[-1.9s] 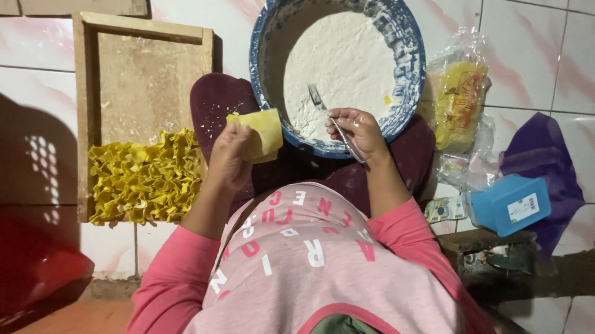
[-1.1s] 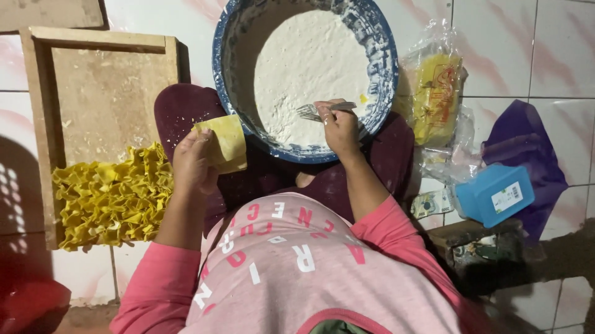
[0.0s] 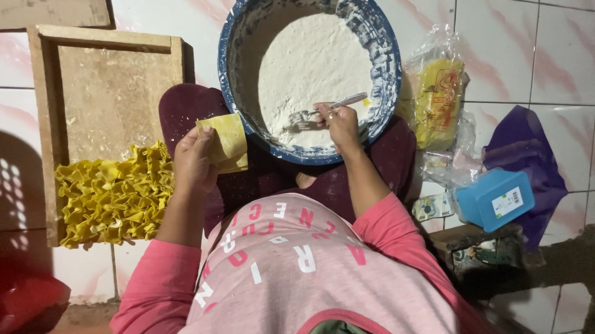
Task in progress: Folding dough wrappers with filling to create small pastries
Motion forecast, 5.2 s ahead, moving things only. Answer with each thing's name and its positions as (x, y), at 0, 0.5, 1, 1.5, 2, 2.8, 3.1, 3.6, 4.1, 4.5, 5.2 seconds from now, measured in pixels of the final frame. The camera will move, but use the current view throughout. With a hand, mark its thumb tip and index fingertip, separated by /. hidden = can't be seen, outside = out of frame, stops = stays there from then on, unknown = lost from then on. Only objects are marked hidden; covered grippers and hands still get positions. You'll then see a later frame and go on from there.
metal fork: (329, 109) (321, 110) (314, 113) (317, 110) (315, 113) (330, 104) (326, 109) (304, 125) (301, 129) (294, 133) (309, 121)
yellow dough wrapper: (221, 139) (221, 139) (222, 140) (222, 140) (221, 140) (223, 141) (232, 135) (251, 138) (246, 136) (250, 138) (232, 136)
left hand: (213, 128)/(218, 128) (212, 129)/(215, 129) (215, 128)/(218, 130) (214, 129)/(216, 131) (212, 130)/(217, 130) (212, 130)/(217, 139) (214, 128)/(221, 144) (228, 133)/(238, 147) (218, 127)/(235, 127) (223, 130)/(237, 126) (206, 132)/(219, 128)
right hand: (322, 106)/(316, 107) (310, 109)/(307, 112) (303, 113)/(301, 119) (310, 109)/(304, 109) (308, 114)/(305, 114) (331, 100)/(326, 98) (330, 106)/(323, 103) (305, 123)/(299, 120) (307, 129)/(300, 125) (301, 134)/(295, 131) (321, 121)/(313, 118)

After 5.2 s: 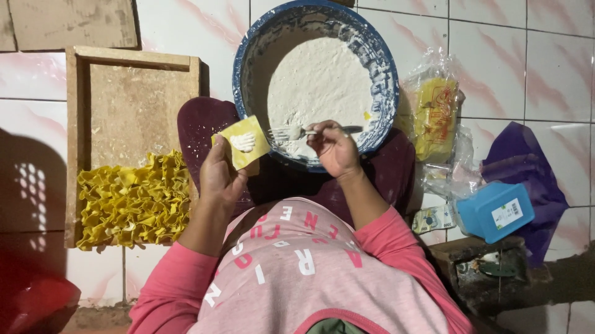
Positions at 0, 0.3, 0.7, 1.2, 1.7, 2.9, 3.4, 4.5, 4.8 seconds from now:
metal fork: (314, 132) (310, 152) (307, 157) (306, 156) (305, 161) (304, 163) (305, 162) (299, 161) (300, 159)
yellow dough wrapper: (244, 143) (258, 147) (269, 151) (274, 161) (274, 163) (279, 166) (279, 161) (280, 154) (284, 154)
left hand: (220, 139)/(232, 136) (232, 132)/(246, 157) (248, 138)/(261, 142) (266, 143)/(279, 156) (261, 148)/(277, 143) (280, 162)/(282, 153) (272, 163)/(276, 153) (273, 161)/(274, 145) (277, 165)/(281, 143)
right hand: (325, 131)/(318, 129) (306, 143)/(293, 140) (289, 157)/(280, 152) (280, 160)/(282, 157) (280, 157)/(280, 153) (280, 162)/(279, 161) (292, 154)/(285, 149) (279, 165)/(284, 151) (288, 161)/(288, 150)

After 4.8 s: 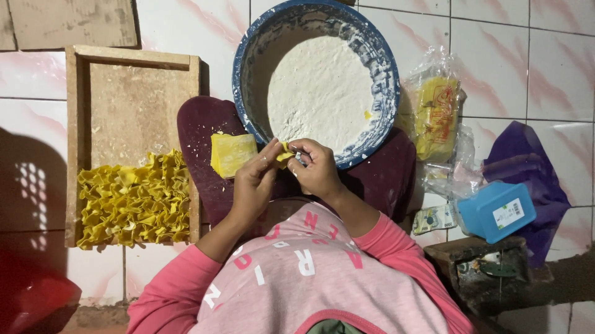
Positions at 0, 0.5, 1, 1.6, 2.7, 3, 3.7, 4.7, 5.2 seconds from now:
metal fork: (300, 159) (302, 161) (300, 159) (318, 145) (307, 137) (301, 131) (318, 130) (311, 145) (320, 140)
yellow dough wrapper: (284, 154) (287, 155) (239, 152) (127, 158) (145, 160) hidden hidden hidden hidden
yellow dough wrapper: (234, 154) (234, 154) (234, 154) (234, 154) (234, 154) (234, 154) (237, 150) (217, 141) (239, 147)
left hand: (277, 165)/(282, 143) (283, 171)/(287, 145) (245, 155)/(238, 149) (130, 160)/(120, 158) (149, 163)/(144, 165) (157, 151)/(153, 143) (253, 167)/(252, 168) (192, 142)/(202, 138) (230, 143)/(237, 141)
right hand: (289, 160)/(288, 149) (293, 158)/(291, 154) (295, 149)/(282, 144) (309, 136)/(300, 122) (310, 142)/(303, 131) (318, 145)/(306, 134) (316, 135)/(315, 123) (312, 141)/(303, 143) (323, 140)/(313, 137)

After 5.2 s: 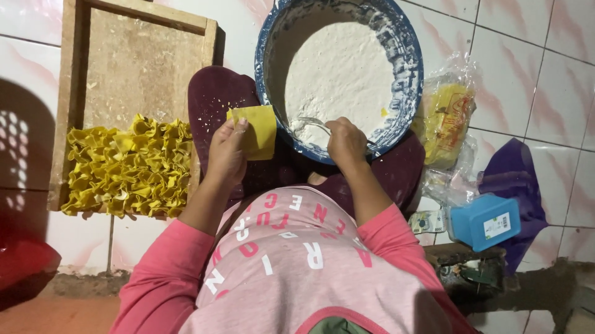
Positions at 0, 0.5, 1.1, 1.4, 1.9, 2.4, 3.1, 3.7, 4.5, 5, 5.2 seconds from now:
metal fork: (333, 132) (333, 142) (334, 141) (335, 136) (335, 143) (330, 137) (313, 133) (299, 140) (309, 150) (315, 160) (316, 160)
yellow dough wrapper: (253, 128) (252, 129) (252, 129) (251, 129) (251, 129) (251, 128) (252, 128) (264, 128) (269, 131) (284, 154) (289, 158)
left hand: (244, 122)/(251, 121) (245, 120)/(252, 118) (244, 121)/(252, 118) (245, 120)/(253, 116) (246, 120)/(253, 115) (245, 120)/(253, 116) (240, 121)/(250, 124) (245, 121)/(256, 118) (254, 121)/(252, 135) (284, 139)/(287, 153) (290, 137)/(295, 157)
right hand: (336, 132)/(326, 127) (339, 139)/(327, 136) (340, 139)/(328, 138) (338, 137)/(328, 135) (331, 142)/(326, 139) (330, 135)/(322, 131) (317, 138)/(315, 131) (302, 140)/(299, 139) (297, 151)/(299, 137) (303, 158)/(297, 152) (294, 159)/(294, 140)

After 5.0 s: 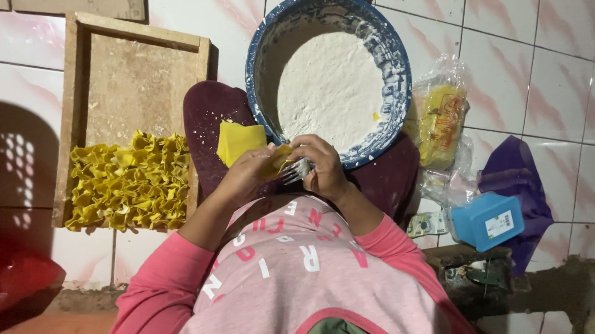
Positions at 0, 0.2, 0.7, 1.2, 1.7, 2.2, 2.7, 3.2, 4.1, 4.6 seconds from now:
metal fork: (306, 165) (307, 165) (310, 165) (311, 172) (307, 175) (314, 162) (321, 149) (303, 157) (301, 157) (323, 138)
yellow dough wrapper: (276, 161) (281, 165) (282, 159) (285, 166) (282, 166) (282, 163) (286, 163) (287, 154) (281, 155) (250, 152)
left hand: (276, 146)/(280, 160) (281, 144)/(287, 163) (271, 155)/(284, 146) (281, 163)/(284, 155) (281, 163)/(282, 157) (275, 162)/(279, 155) (281, 162)/(282, 154) (281, 161)/(283, 145) (283, 166)/(273, 135) (254, 157)/(243, 141)
right hand: (293, 164)/(288, 159) (285, 165)/(285, 147) (292, 158)/(291, 154) (287, 162)/(286, 161) (285, 163)/(283, 163) (298, 159)/(294, 147) (297, 156)/(296, 155) (284, 164)/(293, 148) (290, 155)/(290, 152) (313, 135)/(305, 129)

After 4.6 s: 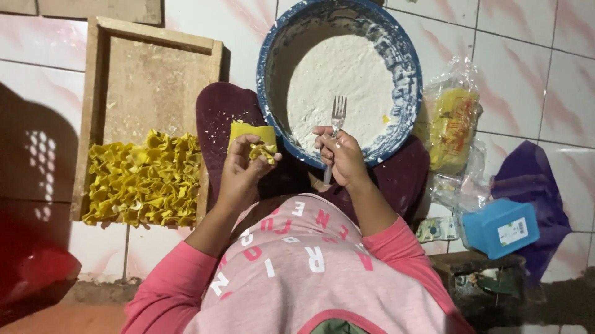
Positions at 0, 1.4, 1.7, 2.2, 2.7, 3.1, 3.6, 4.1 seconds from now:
metal fork: (334, 139) (326, 140) (326, 140) (331, 140) (337, 144) (335, 145) (319, 141) (288, 146)
yellow dough wrapper: (261, 152) (140, 139) (142, 140) hidden hidden hidden hidden hidden
left hand: (265, 157)/(255, 141) (143, 139)/(139, 138) (144, 142)/(139, 140) (221, 135)/(222, 129) (273, 162)/(273, 160) (272, 161)/(272, 158) (274, 158)/(272, 158) (267, 153)/(270, 155)
right hand: (323, 136)/(316, 131) (317, 132)/(309, 133) (316, 133)/(309, 132) (322, 140)/(319, 130) (335, 144)/(329, 138) (333, 146)/(328, 139) (316, 147)/(317, 143) (275, 155)/(283, 147)

